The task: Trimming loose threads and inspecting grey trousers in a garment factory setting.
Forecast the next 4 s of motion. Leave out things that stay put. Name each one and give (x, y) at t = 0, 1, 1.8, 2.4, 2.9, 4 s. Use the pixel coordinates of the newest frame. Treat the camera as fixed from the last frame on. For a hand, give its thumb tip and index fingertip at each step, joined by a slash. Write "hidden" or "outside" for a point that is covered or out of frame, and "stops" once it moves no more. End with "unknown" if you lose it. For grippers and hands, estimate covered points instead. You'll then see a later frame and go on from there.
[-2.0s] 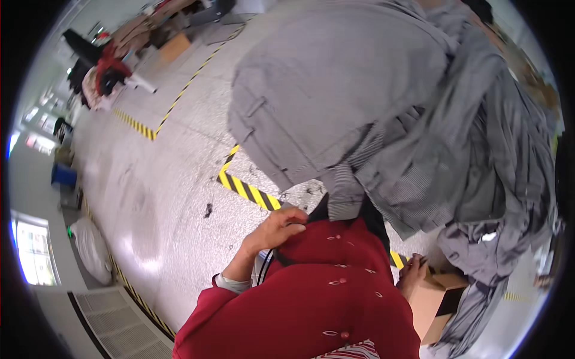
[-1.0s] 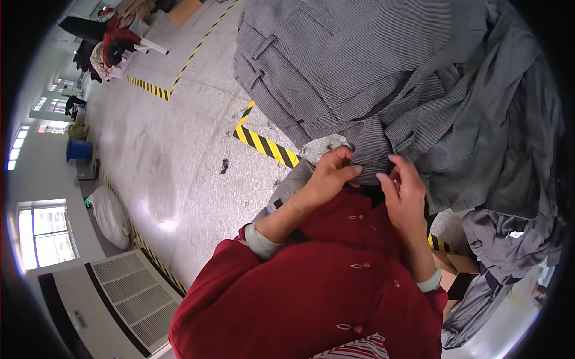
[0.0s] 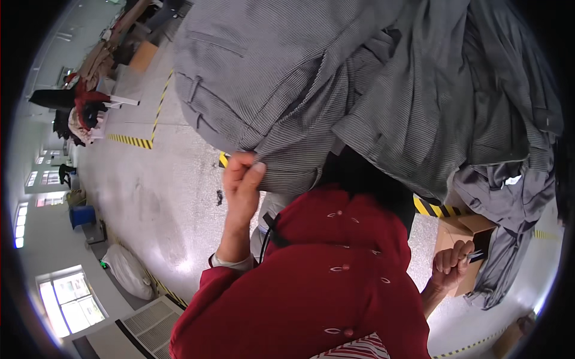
grey checked trousers: (279, 76) (273, 32) (228, 45) (243, 41) (296, 27) (285, 14)
small black thread snips: (474, 257) (454, 232) (419, 154) (324, 42) (499, 77) outside
left hand: (259, 165)/(255, 163) (206, 41)/(205, 40) (250, 163)/(252, 156) (261, 168)/(264, 161) (271, 165)/(274, 159) (161, 14)/(159, 17)
right hand: (466, 257)/(462, 258) (450, 226)/(449, 230) (347, 196)/(354, 158) (303, 48)/(306, 44) (475, 66)/(476, 67) outside

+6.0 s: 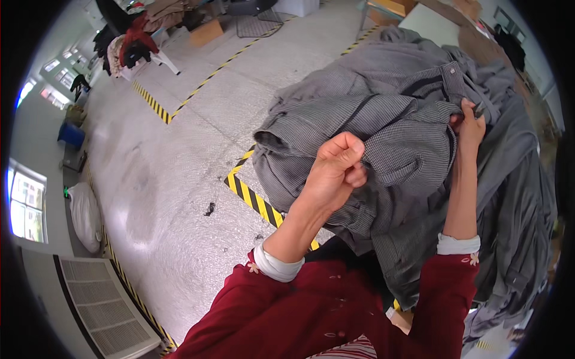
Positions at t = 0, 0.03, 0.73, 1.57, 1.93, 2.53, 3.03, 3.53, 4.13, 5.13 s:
grey checked trousers: (382, 130) (378, 127) (372, 115) (380, 141) (390, 140) (384, 146) (368, 167) stops
grey checked trousers: (413, 251) (413, 251) (413, 251) (413, 251) (413, 251) (413, 251) (413, 251) (413, 251) (443, 239) (430, 242)
small black thread snips: (478, 111) (478, 108) (465, 95) (494, 152) (505, 163) hidden hidden (396, 315) (407, 312) (406, 292)
left hand: (359, 145)/(357, 155) (355, 140)/(353, 152) (355, 131)/(360, 134) (373, 188)/(382, 177) (349, 124)/(346, 123) (240, 131)/(240, 136) (361, 182)/(370, 164) (367, 257)/(372, 254) (368, 182)/(376, 174) (379, 296)/(386, 276)
right hand: (463, 98)/(462, 102) (463, 96)/(462, 100) (450, 86)/(451, 89) (485, 141)/(485, 144) (495, 155)/(494, 157) (312, 183)/(317, 179) (359, 300)/(360, 291) (387, 310)/(386, 310) (400, 308)/(401, 305) (399, 287)/(400, 281)

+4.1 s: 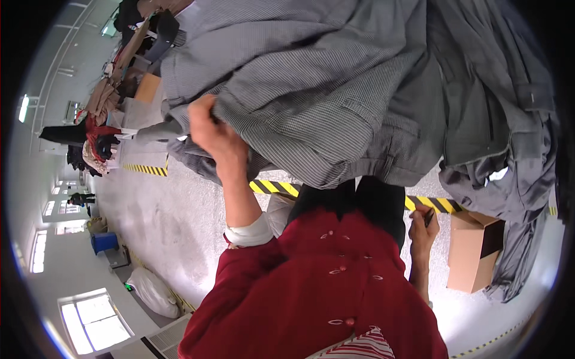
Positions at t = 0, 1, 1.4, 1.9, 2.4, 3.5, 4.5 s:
grey checked trousers: (341, 99) (341, 120) (303, 112) (300, 99) (304, 97) outside (507, 88)
small black thread snips: (429, 216) (397, 192) (390, 155) (360, 157) (360, 154) (442, 166) hidden
left hand: (226, 109)/(219, 99) (341, 212)/(331, 184) (298, 134)/(303, 140) (335, 174)/(318, 164) (322, 170)/(313, 171) (204, 0)/(209, 7) (462, 140)/(471, 144)
right hand: (417, 214)/(417, 209) (383, 189)/(380, 181) (368, 160)/(362, 147) (342, 155)/(340, 142) (343, 154)/(344, 147) (436, 165)/(444, 142) (557, 192)/(560, 185)

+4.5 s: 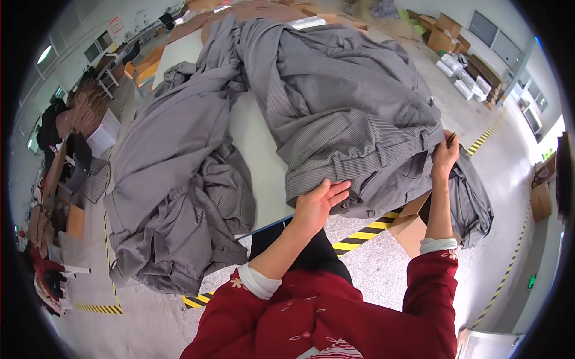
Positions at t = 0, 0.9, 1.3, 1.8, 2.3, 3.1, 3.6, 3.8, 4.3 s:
grey checked trousers: (341, 121) (348, 136) (352, 135) (354, 140) (342, 136) (336, 121) stops
small black thread snips: (450, 140) (402, 183) (398, 198) (383, 191) (392, 193) (368, 138) (370, 140) (374, 139) (367, 156)
left hand: (326, 179)/(335, 176) (362, 220)/(363, 219) (377, 188)/(383, 183) (372, 185)/(375, 182) (371, 231)/(376, 227) (323, 150)/(323, 144) (346, 145)/(344, 144) (338, 147)/(335, 148) (339, 146)/(335, 143)
right hand: (443, 138)/(441, 132) (389, 181)/(388, 184) (388, 195)/(390, 190) (383, 199)/(389, 187) (385, 196)/(390, 186) (364, 137)/(363, 127) (362, 139)/(364, 137) (364, 138)/(366, 136) (366, 167)/(368, 149)

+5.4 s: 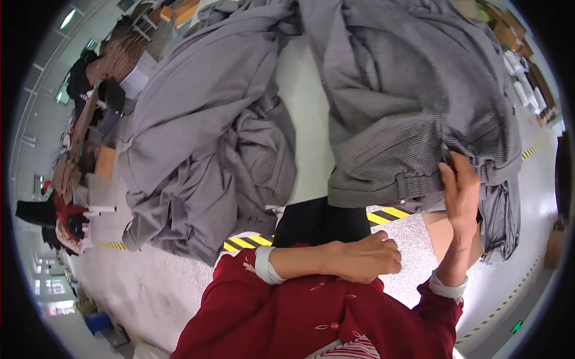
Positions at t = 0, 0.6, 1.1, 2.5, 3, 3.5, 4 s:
grey checked trousers: (400, 117) (395, 121) (402, 123) (429, 117) (422, 114) (418, 106) (418, 105)
small black thread snips: (447, 156) (410, 181) (367, 177) (498, 207) (490, 189) (485, 192) (497, 207)
left hand: (382, 273)/(389, 271) (353, 155)/(354, 137) (354, 163)/(352, 144) (388, 204)/(396, 201) (431, 195)/(437, 181) (460, 134)/(465, 131) (460, 128)/(457, 128)
right hand: (447, 166)/(451, 155) (397, 181)/(400, 171) (363, 182)/(369, 173) (490, 199)/(487, 197) (482, 185)/(474, 170) (480, 189)/(472, 171) (490, 200)/(488, 198)

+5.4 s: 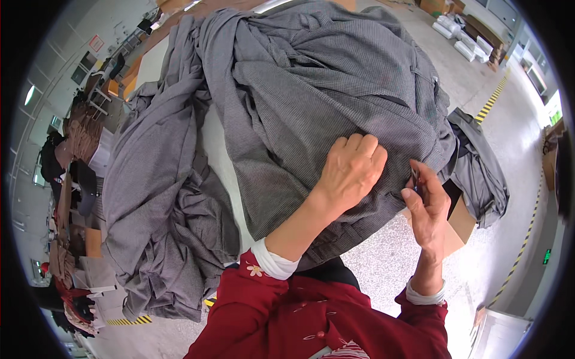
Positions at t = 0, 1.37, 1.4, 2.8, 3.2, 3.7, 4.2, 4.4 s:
grey checked trousers: (319, 135) (314, 136) (312, 139) (318, 163) (314, 168) (319, 152) (300, 161) (280, 179)
small black thread snips: (415, 179) (389, 164) (387, 165) (367, 216) (365, 217) (379, 242) (315, 272) (317, 278)
left hand: (372, 158)/(373, 159) (371, 162)/(371, 165) (369, 162)/(370, 166) (318, 227)/(316, 226) (321, 219)/(318, 221) (347, 219)/(342, 195) (333, 239)/(327, 197) (241, 233)/(232, 215)
right hand: (405, 193)/(414, 167) (405, 179)/(405, 172) (403, 179)/(404, 174) (344, 218)/(354, 215) (342, 219)/(347, 214) (362, 246)/(367, 238) (317, 274)/(315, 258) (317, 274)/(312, 259)

